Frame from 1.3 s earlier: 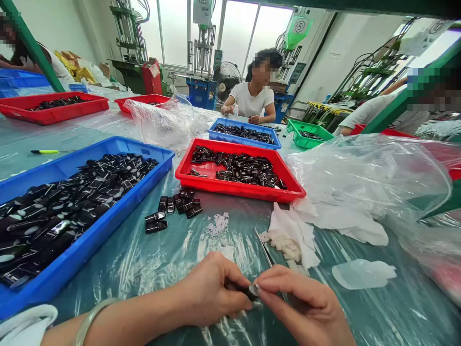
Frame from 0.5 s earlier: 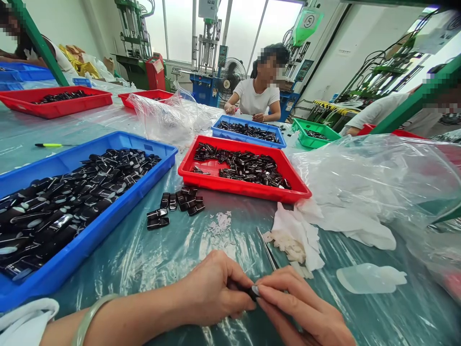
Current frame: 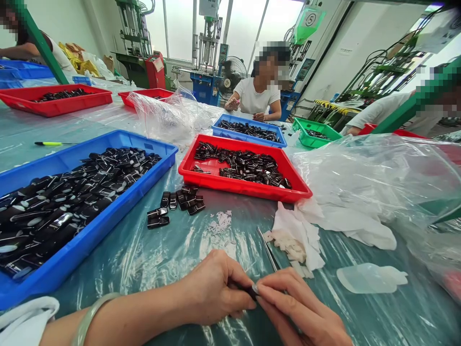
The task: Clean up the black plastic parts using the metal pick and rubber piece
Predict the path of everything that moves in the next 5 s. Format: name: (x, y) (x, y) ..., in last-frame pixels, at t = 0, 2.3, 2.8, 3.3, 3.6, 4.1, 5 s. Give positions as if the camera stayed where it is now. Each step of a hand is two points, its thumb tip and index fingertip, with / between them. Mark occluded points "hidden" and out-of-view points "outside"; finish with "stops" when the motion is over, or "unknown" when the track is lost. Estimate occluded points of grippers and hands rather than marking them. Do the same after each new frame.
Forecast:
metal tweezers (pick): (270, 252) (270, 252) (270, 252) (270, 252) (270, 252) (270, 252) (303, 250)
black plastic part: (158, 222) (164, 225) (228, 273) (252, 301) (251, 306) (249, 302) (254, 298)
left hand: (254, 305)/(262, 311) (155, 225)/(160, 227) (214, 271)/(222, 279) (256, 297)/(251, 290) (263, 287)/(257, 289) (263, 278)/(254, 290) (270, 321)/(252, 296)

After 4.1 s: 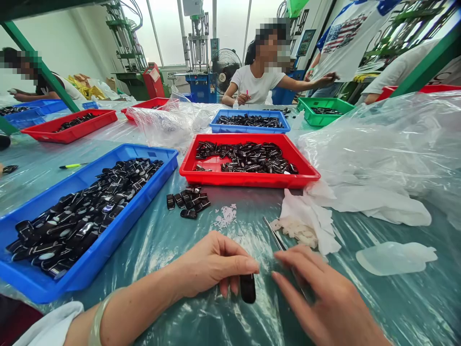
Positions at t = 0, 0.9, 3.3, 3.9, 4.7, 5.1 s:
metal tweezers (pick): (281, 246) (303, 233) hidden (330, 275) (302, 244) (291, 249)
black plastic part: (248, 287) (252, 283) (253, 281) (258, 298) (254, 291) (256, 292)
left hand: (264, 264)/(259, 278) (271, 304)/(257, 283) (263, 299)/(263, 292) (262, 318)/(265, 306) (272, 285)/(262, 286) (272, 285)/(265, 285)
right hand: (279, 271)/(273, 265) (286, 256)/(283, 239) unknown

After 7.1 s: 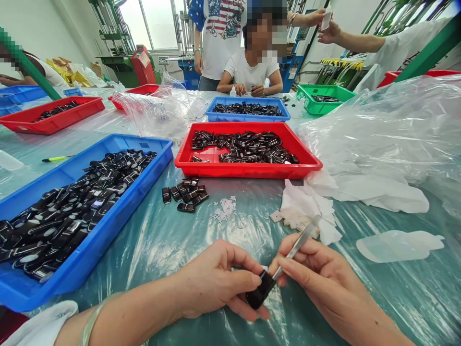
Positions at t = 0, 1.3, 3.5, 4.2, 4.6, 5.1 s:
metal tweezers (pick): (297, 247) (302, 246) (299, 272) stops
translucent squeeze bottle: (398, 246) (398, 246) (398, 246) (398, 246) (365, 240) (302, 246)
black plastic part: (261, 289) (262, 292) (274, 285) (267, 272) (270, 282) (267, 284)
left hand: (270, 282)/(270, 285) (279, 285)/(274, 290) (282, 296)/(291, 283) (277, 286)/(269, 273) (284, 299)/(272, 277) (278, 300)/(273, 284)
right hand: (278, 254)/(277, 255) (285, 251)/(284, 249) (294, 300)/(288, 293) (431, 247)/outside (346, 243)/(345, 221) (318, 240)/(287, 226)

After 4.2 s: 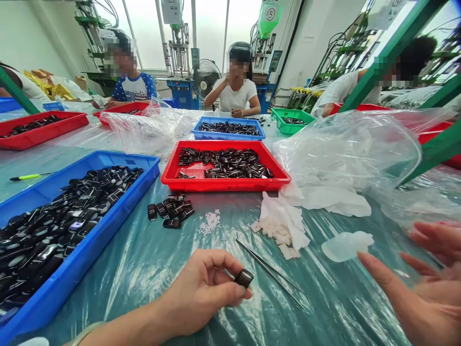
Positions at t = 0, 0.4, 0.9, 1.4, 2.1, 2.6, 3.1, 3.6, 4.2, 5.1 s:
translucent squeeze bottle: (346, 246) (320, 243) (269, 251) (269, 257) (272, 264) stops
black plastic part: (243, 279) (245, 287) (243, 289) (245, 291) (245, 294) (246, 300) (247, 301) (248, 303) stops
left hand: (251, 291)/(246, 280) (255, 300)/(248, 283) (250, 301)/(249, 289) (254, 303)/(251, 293) (254, 302)/(252, 294) (254, 308)/(255, 302) (253, 308)/(256, 302) (253, 313)/(254, 304) (252, 315)/(255, 305) (257, 314)/(255, 305)
right hand: (364, 244)/(429, 219) (309, 247)/(307, 227) (283, 245)/(258, 235) (288, 251)/(260, 244) (289, 253)/(261, 250) (287, 258)/(262, 258) (292, 263)/(260, 261) (284, 269)/(259, 258) (285, 256)/(260, 256) (280, 260)/(259, 257)

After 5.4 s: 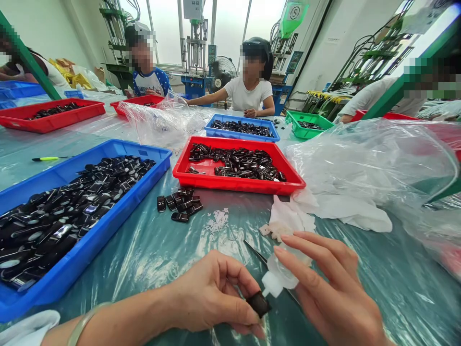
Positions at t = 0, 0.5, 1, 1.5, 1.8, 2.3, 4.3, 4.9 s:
translucent squeeze bottle: (286, 266) (309, 245) (293, 274) (290, 276) (292, 280) (292, 281) (354, 257) (354, 257)
black plastic part: (257, 305) (253, 303) (257, 307) (258, 310) (257, 308) (256, 310) (247, 285) (244, 288)
left hand: (269, 323)/(262, 301) (264, 327)/(261, 304) (265, 329)/(263, 312) (264, 332)/(264, 314) (263, 326)/(264, 313) (264, 328)/(264, 314) (262, 291)/(249, 280) (251, 302)/(250, 292)
right hand: (302, 257)/(276, 254) (299, 249)/(299, 226) (310, 263)/(283, 257) (302, 280)/(276, 266) (307, 288)/(278, 271) (308, 286)/(278, 274) (308, 264)/(301, 264) (267, 230)/(263, 236)

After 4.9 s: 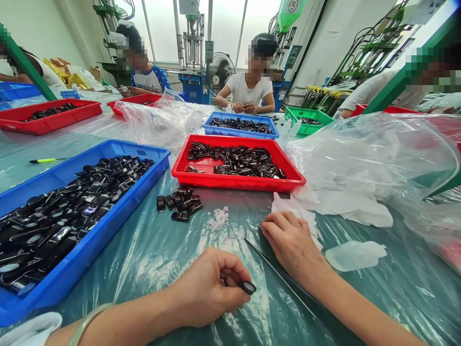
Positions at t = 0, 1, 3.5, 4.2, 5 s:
small pale rubber piece: hidden (258, 267) hidden (251, 284) (251, 284)
right hand: (267, 228)/(263, 234) (268, 265)/(258, 272) (243, 234)/(242, 248) (247, 279)/(258, 288) (244, 285)/(260, 293)

